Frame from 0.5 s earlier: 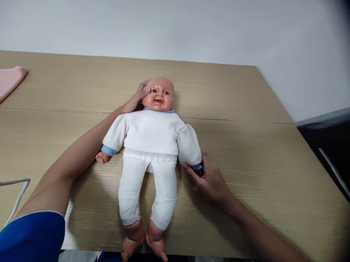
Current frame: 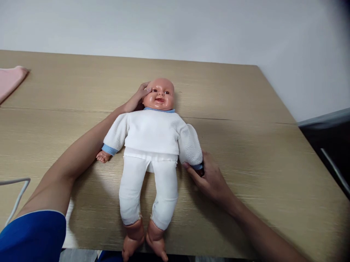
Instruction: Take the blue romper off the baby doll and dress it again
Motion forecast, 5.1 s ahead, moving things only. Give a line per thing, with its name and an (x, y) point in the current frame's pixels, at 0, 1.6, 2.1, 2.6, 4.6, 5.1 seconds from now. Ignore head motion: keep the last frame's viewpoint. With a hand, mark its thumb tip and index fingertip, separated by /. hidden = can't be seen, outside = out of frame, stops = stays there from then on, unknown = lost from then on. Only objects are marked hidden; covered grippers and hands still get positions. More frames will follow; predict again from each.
blue romper with elephant patch: hidden (177, 251) (177, 251) (169, 253) hidden hidden
right hand: (185, 163)/(188, 153) (219, 146)/(218, 132) (174, 246)/(170, 240) (165, 254)/(159, 240) unknown

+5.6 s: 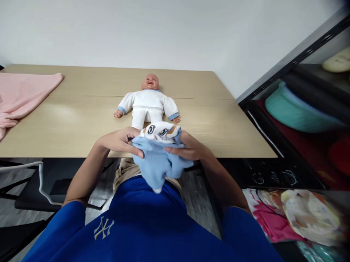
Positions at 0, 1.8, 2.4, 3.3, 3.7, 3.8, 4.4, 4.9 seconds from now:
blue romper with elephant patch: (159, 153) (156, 157) (151, 150) (147, 150) (147, 143) (148, 140) (151, 130) (155, 133)
left hand: (146, 156)/(140, 150) (139, 161)/(140, 160) (143, 149)/(144, 149) (136, 148)/(134, 142) (136, 143)/(137, 134) (137, 141)/(138, 136) (135, 129)/(133, 129) (155, 128)/(156, 119)

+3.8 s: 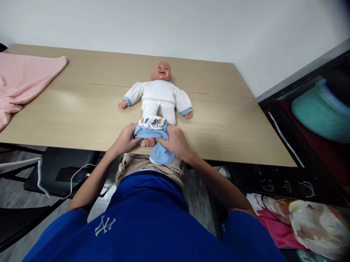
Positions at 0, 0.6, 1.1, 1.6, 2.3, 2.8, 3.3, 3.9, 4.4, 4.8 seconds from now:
blue romper with elephant patch: (155, 136) (159, 127) (163, 132) (169, 133) (168, 129) (168, 126) (171, 129) (175, 141) (170, 141) (168, 138)
left hand: (142, 137)/(144, 131) (142, 124)/(139, 123) (164, 124)/(165, 114) (169, 133)/(172, 130) (174, 125)/(174, 126) (171, 123)/(173, 125) (177, 128)/(176, 129) (171, 139)/(169, 132) (171, 137)/(173, 128) (171, 133)/(174, 125)
right hand: (156, 137)/(157, 131) (166, 126)/(164, 116) (172, 127)/(170, 127) (172, 141)/(187, 140) (181, 134)/(177, 137) (182, 125)/(173, 131) (182, 129)/(183, 130) (183, 145)/(184, 140) (175, 147)/(180, 140) (174, 142)/(186, 132)

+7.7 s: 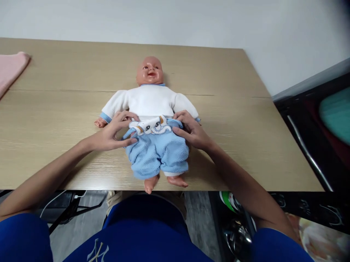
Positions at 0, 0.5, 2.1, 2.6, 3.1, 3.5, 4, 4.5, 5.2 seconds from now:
baby doll in white top: (152, 111) (152, 111) (152, 115) (152, 118) (149, 118) (150, 118) (150, 120) (150, 120) (153, 123)
blue romper with elephant patch: (157, 146) (155, 134) (154, 132) (152, 135) (148, 135) (149, 135) (151, 135) (149, 136) (146, 138)
left hand: (138, 140)/(137, 133) (138, 115)/(131, 116) (129, 122)/(131, 119) unknown
right hand: (172, 129)/(174, 128) (170, 112)/(174, 118) (174, 126)/(169, 123) (178, 116)/(174, 113) (172, 115)/(170, 111) (179, 120)/(177, 119) (178, 112)/(175, 116) (152, 94)/(153, 86) (113, 100)/(103, 96)

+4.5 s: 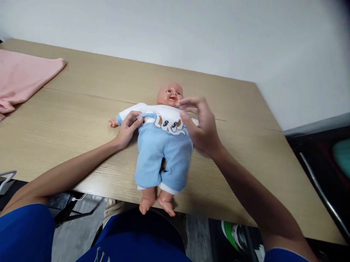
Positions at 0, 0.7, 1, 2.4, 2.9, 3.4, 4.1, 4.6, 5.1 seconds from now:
left hand: (143, 118)/(142, 119) (141, 123)/(143, 124) (133, 126)/(134, 123) (143, 102)/(140, 105) unknown
right hand: (178, 112)/(179, 105) (135, 109)/(126, 104) (148, 105)/(142, 101) (157, 113)/(164, 113) (163, 113)/(169, 111) (165, 113)/(171, 111) (178, 119)/(178, 118) (197, 142)/(202, 128) (213, 132)/(220, 119)

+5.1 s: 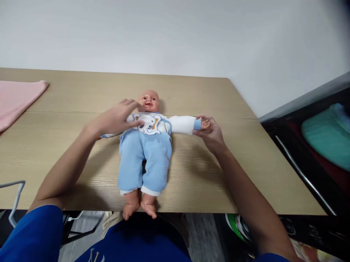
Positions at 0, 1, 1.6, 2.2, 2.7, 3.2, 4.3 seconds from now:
left hand: (144, 123)/(142, 112) (175, 126)/(169, 122) (170, 123)/(167, 122) (170, 124)/(168, 122) (163, 115)/(161, 114) (159, 118)/(163, 116) (166, 120)/(164, 119)
right hand: (191, 131)/(197, 118) (170, 132)/(157, 128) (175, 127)/(174, 130) (174, 123)/(172, 128) unknown

